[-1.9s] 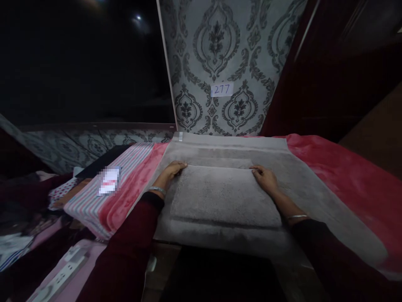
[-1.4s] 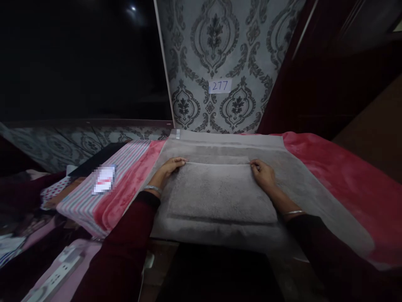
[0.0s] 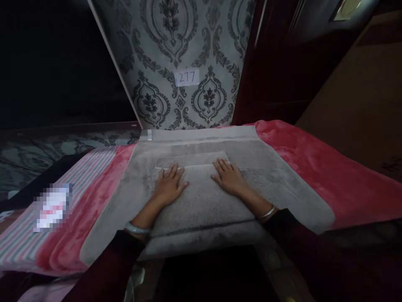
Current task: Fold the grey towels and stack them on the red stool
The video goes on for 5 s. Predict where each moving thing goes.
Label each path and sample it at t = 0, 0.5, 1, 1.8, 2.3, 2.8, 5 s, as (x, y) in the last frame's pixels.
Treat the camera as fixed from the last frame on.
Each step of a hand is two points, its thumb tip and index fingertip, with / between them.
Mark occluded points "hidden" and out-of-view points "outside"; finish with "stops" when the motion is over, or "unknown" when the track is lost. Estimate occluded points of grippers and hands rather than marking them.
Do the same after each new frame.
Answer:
small grey towel: (200, 191) (200, 191) (200, 191) (200, 191) (199, 191) (196, 191) (194, 184)
left hand: (185, 182)/(182, 169) (175, 178)/(172, 166) (202, 215)/(198, 192) (166, 229)/(164, 205) (156, 226)/(162, 214) (146, 230)/(158, 213) (158, 172)/(155, 169)
right hand: (211, 175)/(213, 163) (217, 173)/(219, 161) (209, 205)/(210, 185) (250, 207)/(248, 201) (250, 215)/(260, 221) (254, 217)/(248, 199) (228, 165)/(226, 161)

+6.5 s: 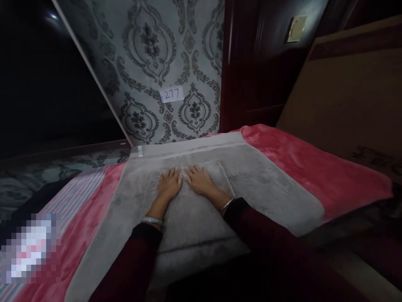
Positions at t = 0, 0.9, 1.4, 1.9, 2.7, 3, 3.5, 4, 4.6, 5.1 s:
small grey towel: (190, 200) (197, 197) (198, 196) (199, 197) (198, 198) (194, 200) stops
left hand: (182, 178)/(180, 170) (183, 179)/(180, 172) (183, 180)/(180, 172) (183, 181)/(180, 172) (184, 181)/(180, 173) (183, 182)/(180, 173) (185, 183)/(181, 174) (181, 183)/(176, 174) (163, 184)/(163, 177) (164, 186)/(163, 179)
right hand: (187, 178)/(186, 170) (231, 194)/(228, 192) (233, 197)/(229, 190) (229, 180)/(228, 188) (230, 179)/(227, 177) (197, 181)/(199, 168) (215, 176)/(218, 166) (197, 178)/(197, 169) (194, 175)/(193, 169) (191, 179)/(190, 171)

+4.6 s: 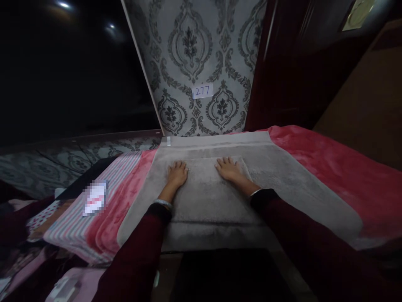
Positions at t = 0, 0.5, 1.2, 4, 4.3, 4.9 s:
small grey towel: (209, 186) (209, 186) (209, 186) (196, 185) stops
left hand: (187, 168)/(187, 163) (188, 170)/(186, 165) (193, 188)/(193, 177) (194, 166)/(193, 156) (202, 175)/(202, 166) (196, 206)/(193, 192)
right hand: (215, 165)/(215, 160) (212, 168)/(212, 162) (199, 193)/(200, 180) (230, 203)/(231, 192) (234, 203)/(233, 194) (234, 193)/(236, 191)

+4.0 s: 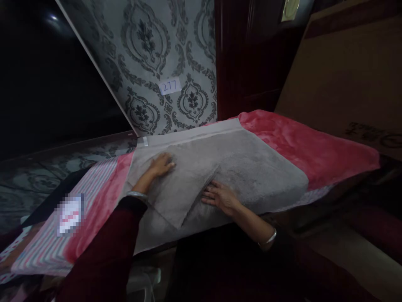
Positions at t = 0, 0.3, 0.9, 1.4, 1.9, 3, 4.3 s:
small grey towel: (176, 180) (177, 181) (177, 179) (176, 180) (174, 179) (173, 177) (189, 175)
left hand: (172, 163)/(170, 154) (181, 170)/(180, 161) (176, 200)/(172, 187) (159, 208)/(157, 205) (167, 219)/(156, 199) (156, 208)/(162, 191) (163, 187)/(162, 183)
right hand: (206, 189)/(206, 179) (209, 189)/(209, 181) (210, 180)/(211, 178) (196, 186)/(197, 185) (194, 183)/(194, 181) (194, 178)/(192, 176) (190, 179)/(186, 175)

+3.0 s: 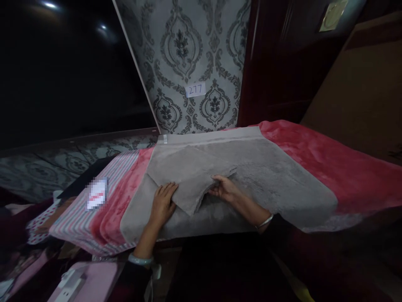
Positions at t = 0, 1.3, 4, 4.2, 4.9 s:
small grey towel: (190, 174) (205, 175) (201, 176) (205, 174) (205, 174)
left hand: (171, 201)/(178, 186) (180, 182)/(178, 179) (176, 189)/(171, 181) (176, 189)/(171, 180) (204, 196)/(201, 181)
right hand: (211, 178)/(209, 176) (206, 178)/(202, 174) (192, 167)/(187, 165) (191, 176)/(190, 164) (210, 176)/(208, 166)

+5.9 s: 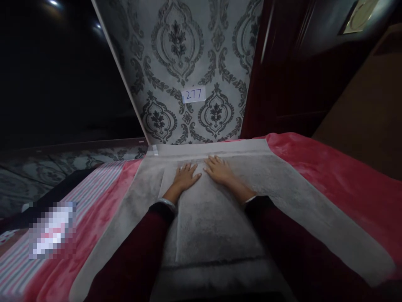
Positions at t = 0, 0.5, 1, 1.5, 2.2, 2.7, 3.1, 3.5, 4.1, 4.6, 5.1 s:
small grey towel: (206, 206) (206, 206) (206, 206) (206, 206) (206, 206) (204, 203) (206, 202) (204, 202) (205, 202) (204, 203) (202, 198)
left hand: (201, 174)/(196, 165) (192, 169)/(191, 162) (216, 206)/(212, 185) (210, 218)/(208, 195) (194, 249)/(198, 225) (190, 250)/(201, 225) (183, 248)/(199, 231) (186, 248)/(198, 232) (186, 243)/(194, 237) (178, 254)/(194, 239) (184, 185)/(182, 176)
right hand: (205, 169)/(205, 161) (209, 169)/(211, 163) (208, 174)/(208, 166) (207, 185)/(206, 174) (244, 223)/(241, 206) (243, 212)/(238, 202) (250, 224)/(243, 211) (229, 249)/(213, 233) (226, 235)/(217, 233) (224, 255)/(213, 237) (229, 218)/(222, 209)

